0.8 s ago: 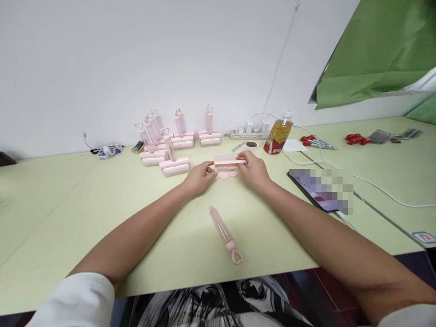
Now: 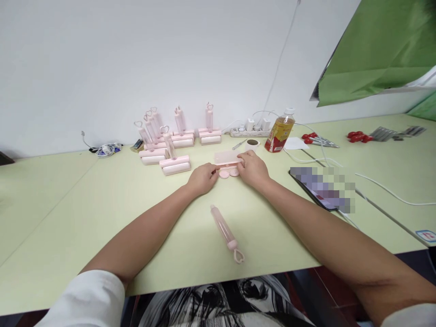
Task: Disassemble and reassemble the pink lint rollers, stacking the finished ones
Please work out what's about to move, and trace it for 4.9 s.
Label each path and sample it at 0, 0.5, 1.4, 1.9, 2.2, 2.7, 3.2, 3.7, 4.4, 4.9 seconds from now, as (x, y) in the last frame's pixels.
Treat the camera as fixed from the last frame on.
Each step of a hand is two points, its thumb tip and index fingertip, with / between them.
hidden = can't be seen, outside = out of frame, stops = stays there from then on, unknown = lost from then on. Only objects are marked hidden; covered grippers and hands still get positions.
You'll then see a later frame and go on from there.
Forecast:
clear pink roller handle: (221, 223) (221, 223) (221, 223) (222, 217) (220, 207) (213, 191) (212, 198) (184, 172) (202, 176) (248, 158)
pink heart-loop handle cap: (236, 253) (236, 253) (236, 253) (244, 227) (243, 214) (234, 191) (215, 197) (236, 163) (250, 164) (250, 164)
white adhesive roll: (252, 146) (252, 146) (252, 146) (250, 151) (245, 150) stops
left hand: (217, 173)/(220, 171) (221, 179)/(219, 175) (221, 179)/(223, 179) (214, 220)/(215, 218) (211, 211)/(213, 204) (204, 196)/(205, 192) (216, 204)/(211, 201) (188, 173)/(188, 176) (197, 180)/(188, 178) (214, 196)/(212, 190)
right hand: (241, 163)/(235, 158) (240, 167)/(230, 156) (237, 168)/(232, 155) (251, 161)/(252, 148) (248, 161)/(248, 149) (229, 171)/(229, 176) (210, 196)/(220, 208) (232, 163)/(234, 168) (254, 152)/(256, 149) (241, 154)/(249, 160)

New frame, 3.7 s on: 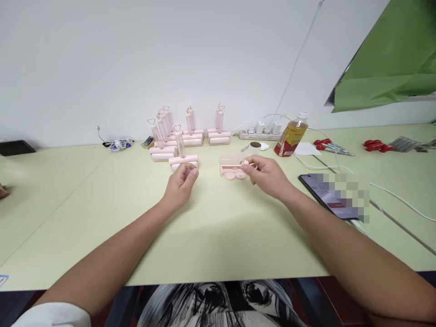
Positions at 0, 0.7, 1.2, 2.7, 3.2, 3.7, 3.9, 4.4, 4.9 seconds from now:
clear pink roller handle: (193, 170) (211, 176) (258, 160) hidden (257, 159) stops
pink heart-loop handle cap: (245, 164) (259, 167) stops
pink roller frame: (183, 159) (183, 159) (183, 159) (191, 161) (197, 187) (202, 183) (206, 187) (205, 201) (207, 181)
translucent roller cover: (176, 167) (176, 167) (176, 167) (188, 170) (187, 184) (192, 179) (179, 160) (204, 162) (202, 163)
white adhesive roll: hidden hidden hidden hidden (188, 185) (193, 179) (198, 183) (194, 200) (199, 173)
clear pink roller handle: (181, 146) (181, 146) (181, 146) (200, 148) (216, 192) (216, 189) (220, 191) (220, 202) (218, 188)
pink heart-loop handle cap: (178, 130) (178, 130) (178, 130) (208, 133) hidden hidden hidden hidden hidden
left hand: (197, 171)/(197, 174) (206, 179)/(196, 177) (221, 195)/(219, 190) (182, 165)/(172, 152) (194, 171)/(191, 161) (199, 182)/(197, 167) (185, 162)/(181, 154) (201, 169)/(207, 156) (207, 176)/(202, 170)
right hand: (242, 164)/(243, 170) (264, 155)/(265, 152) (251, 156)/(259, 163) (242, 167)/(241, 161) (223, 203)/(218, 187) (221, 198)/(222, 197) (225, 203)/(229, 200) (230, 212)/(232, 209) (222, 196)/(220, 192)

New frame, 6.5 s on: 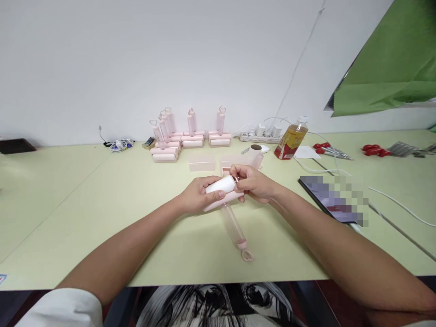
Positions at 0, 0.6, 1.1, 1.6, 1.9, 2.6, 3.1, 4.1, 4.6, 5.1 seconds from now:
white adhesive roll: (221, 186) (209, 177) (211, 184) (212, 184) (212, 184) (210, 184) (211, 182) (179, 163) (183, 156) (183, 156)
clear pink roller handle: (233, 223) (230, 221) (244, 225) stops
pink heart-loop handle cap: (245, 252) (241, 248) (264, 250) stops
round pink end cap: (235, 181) (231, 182) (229, 183) (227, 190) (227, 189) (228, 186) (227, 188) (227, 189) (223, 185) (220, 184)
left hand: (227, 194)/(229, 186) (217, 179)/(217, 172) (208, 190)/(203, 174) (208, 185)/(198, 173) (208, 185)/(197, 174) (205, 190)/(191, 184) (201, 187)/(194, 188) (174, 154)/(168, 153) (188, 166)/(187, 163) (215, 186)/(217, 183)
right hand: (235, 190)/(235, 178) (229, 186)/(231, 180) (232, 189)/(225, 173) (226, 192)/(218, 185) (226, 192)/(219, 185) (232, 189)/(221, 186) (229, 190)/(225, 191) (229, 187)/(228, 189) (229, 194)/(220, 189) (227, 195)/(221, 191)

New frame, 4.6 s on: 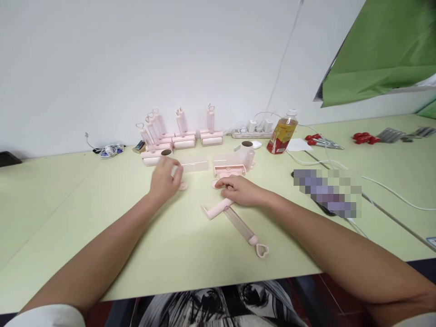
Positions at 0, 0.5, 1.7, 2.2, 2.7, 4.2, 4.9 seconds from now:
pink roller frame: (219, 208) (219, 208) (214, 190) (211, 203) (210, 200) (202, 172) (204, 170)
clear pink roller handle: (238, 223) (238, 223) (224, 197) (225, 201) (225, 198) (218, 199) (218, 198)
round pink end cap: (216, 184) (213, 184) hidden (204, 185) (204, 185) (204, 185) (205, 181)
left hand: (180, 167)/(179, 164) (209, 186)/(212, 183) (210, 195)/(209, 195) (217, 202)/(214, 214) (216, 200)/(212, 210) (202, 179)/(194, 176) (209, 178)/(201, 172)
right hand: (223, 193)/(215, 189) (221, 194)/(215, 191) (222, 207)/(227, 206) unknown

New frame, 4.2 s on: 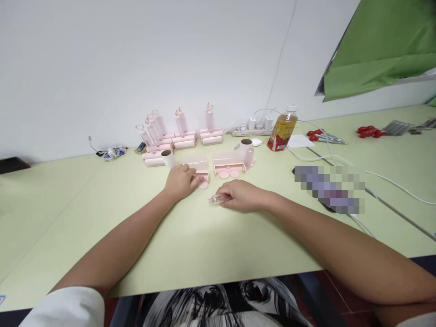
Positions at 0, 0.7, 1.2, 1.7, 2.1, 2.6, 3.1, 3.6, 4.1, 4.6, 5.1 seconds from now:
pink roller frame: (202, 172) (203, 170) (191, 173) stops
clear pink roller handle: (219, 198) (218, 197) (204, 193) (208, 199) (206, 199) (200, 188) (199, 189) (190, 183) (200, 190) (202, 186) (194, 175)
pink heart-loop handle cap: hidden hidden (223, 191) (214, 197) (214, 197) (216, 193) (217, 191) (212, 190) (210, 189) (210, 189) (199, 185)
left hand: (203, 178)/(195, 176) (210, 178)/(201, 172) (202, 197)/(199, 196) (212, 203)/(212, 200) (217, 201)/(214, 201) (201, 194)/(205, 185) (197, 190)/(199, 171) (200, 187)/(193, 168) (209, 198)/(206, 193) (209, 200)/(203, 196) (196, 183)/(190, 181)
right hand: (227, 203)/(228, 203) (227, 202)/(228, 202) (220, 197)/(227, 200) (212, 197)/(224, 206) (214, 195)/(224, 205) (214, 193)/(224, 197) (216, 191)/(222, 193) (219, 196)/(212, 190) (221, 197)/(207, 184) (221, 198)/(207, 185) (219, 199)/(211, 193)

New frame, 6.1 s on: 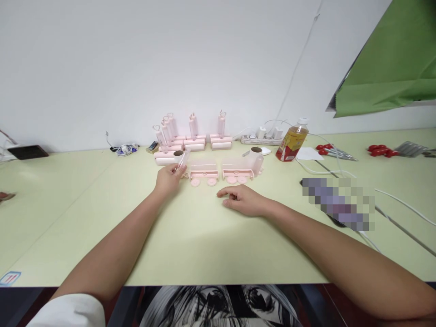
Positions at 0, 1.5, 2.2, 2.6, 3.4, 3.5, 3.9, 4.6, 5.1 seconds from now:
white adhesive roll: (179, 158) (179, 158) (179, 158) (179, 158) (179, 158) (179, 158) (180, 160) (239, 180) (232, 180)
clear pink roller handle: (182, 162) (180, 171) stops
left hand: (185, 167)/(184, 174) (211, 201)/(204, 202) (212, 201)/(205, 202) (212, 201)/(206, 202) (209, 194)/(206, 197) (200, 175)/(198, 180) (185, 154)/(178, 154) (220, 184)/(218, 185) (217, 196)/(215, 185)
right hand: (225, 203)/(217, 197) (225, 202)/(217, 196) (225, 202)/(217, 196) (225, 202)/(217, 196) (225, 202)/(218, 197) (224, 202)/(217, 197) (224, 202)/(217, 197) (225, 191)/(225, 175) (223, 190)/(225, 185)

